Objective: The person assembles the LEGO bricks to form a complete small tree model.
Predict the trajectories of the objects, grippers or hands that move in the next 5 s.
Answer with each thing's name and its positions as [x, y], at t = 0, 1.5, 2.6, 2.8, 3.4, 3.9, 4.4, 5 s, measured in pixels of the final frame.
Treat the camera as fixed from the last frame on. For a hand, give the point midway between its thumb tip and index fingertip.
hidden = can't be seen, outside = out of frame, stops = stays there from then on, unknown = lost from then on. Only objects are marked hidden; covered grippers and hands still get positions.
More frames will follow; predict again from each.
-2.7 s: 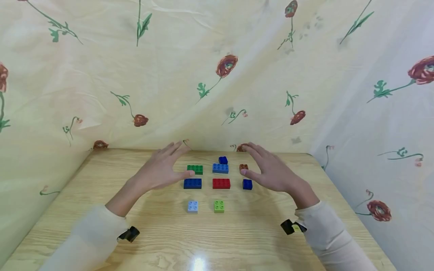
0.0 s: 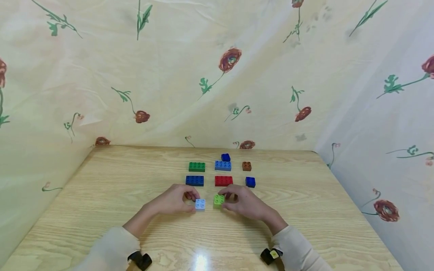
small pale blue square brick: [200, 204] [207, 208] stops
lime green square brick: [219, 199] [208, 200] stops
right hand: [226, 201] [216, 202] [219, 203] [218, 203] [241, 185] [262, 176] [262, 180] [261, 181]

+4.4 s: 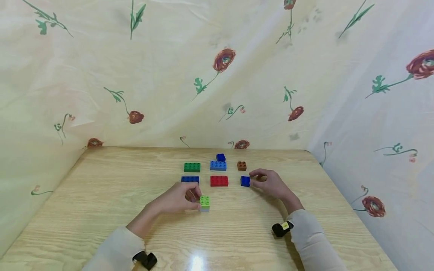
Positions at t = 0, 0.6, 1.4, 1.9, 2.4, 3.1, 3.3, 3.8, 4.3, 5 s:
small dark blue square brick: [245, 181] [245, 181] [243, 179] [232, 183] [218, 189] [206, 196] stops
right hand: [257, 179] [256, 181] [253, 180] [241, 184] [227, 189] [216, 196] stops

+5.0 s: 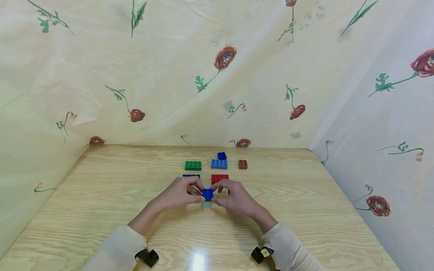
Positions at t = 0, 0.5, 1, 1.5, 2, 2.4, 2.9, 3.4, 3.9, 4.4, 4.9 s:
long dark blue brick: [191, 176] [191, 176] [191, 176] [191, 176] [191, 176] [192, 180] [191, 179] [192, 180] [196, 186] stops
left hand: [211, 196] [210, 196] [211, 197] [205, 183] [203, 177] [203, 179] [202, 179] [202, 180] [207, 187] stops

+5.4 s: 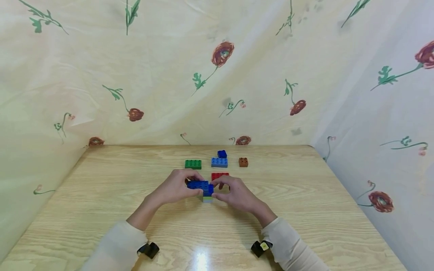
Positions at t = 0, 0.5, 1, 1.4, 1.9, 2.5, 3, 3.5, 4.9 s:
long red brick: [220, 175] [220, 175] [220, 175] [220, 178] [220, 177] [223, 179] [220, 185] stops
right hand: [218, 191] [219, 189] [229, 176] [230, 176] [229, 177] [232, 179] [229, 186] [224, 186] [219, 185]

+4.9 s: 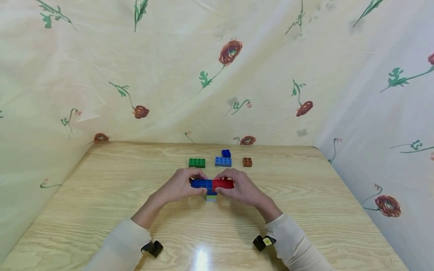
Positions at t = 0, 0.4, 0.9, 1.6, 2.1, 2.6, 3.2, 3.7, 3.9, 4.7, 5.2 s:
long light blue brick: [223, 161] [223, 161] [223, 161] [223, 161] [223, 161] [222, 161] [222, 161] [219, 162] [217, 163] [211, 177] [207, 181]
left hand: [214, 186] [215, 186] [213, 186] [205, 187] stops
right hand: [222, 186] [223, 186] [222, 187] [225, 177] [236, 158] [235, 160] [233, 164] [232, 164] [231, 165] [225, 178] [222, 182]

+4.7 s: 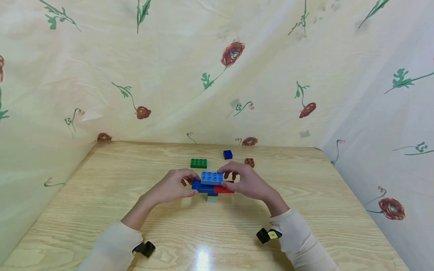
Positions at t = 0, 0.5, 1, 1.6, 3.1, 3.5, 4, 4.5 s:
right hand: [227, 179] [224, 183] [223, 184] [223, 184] [226, 182] [244, 164] [256, 157] [258, 160]

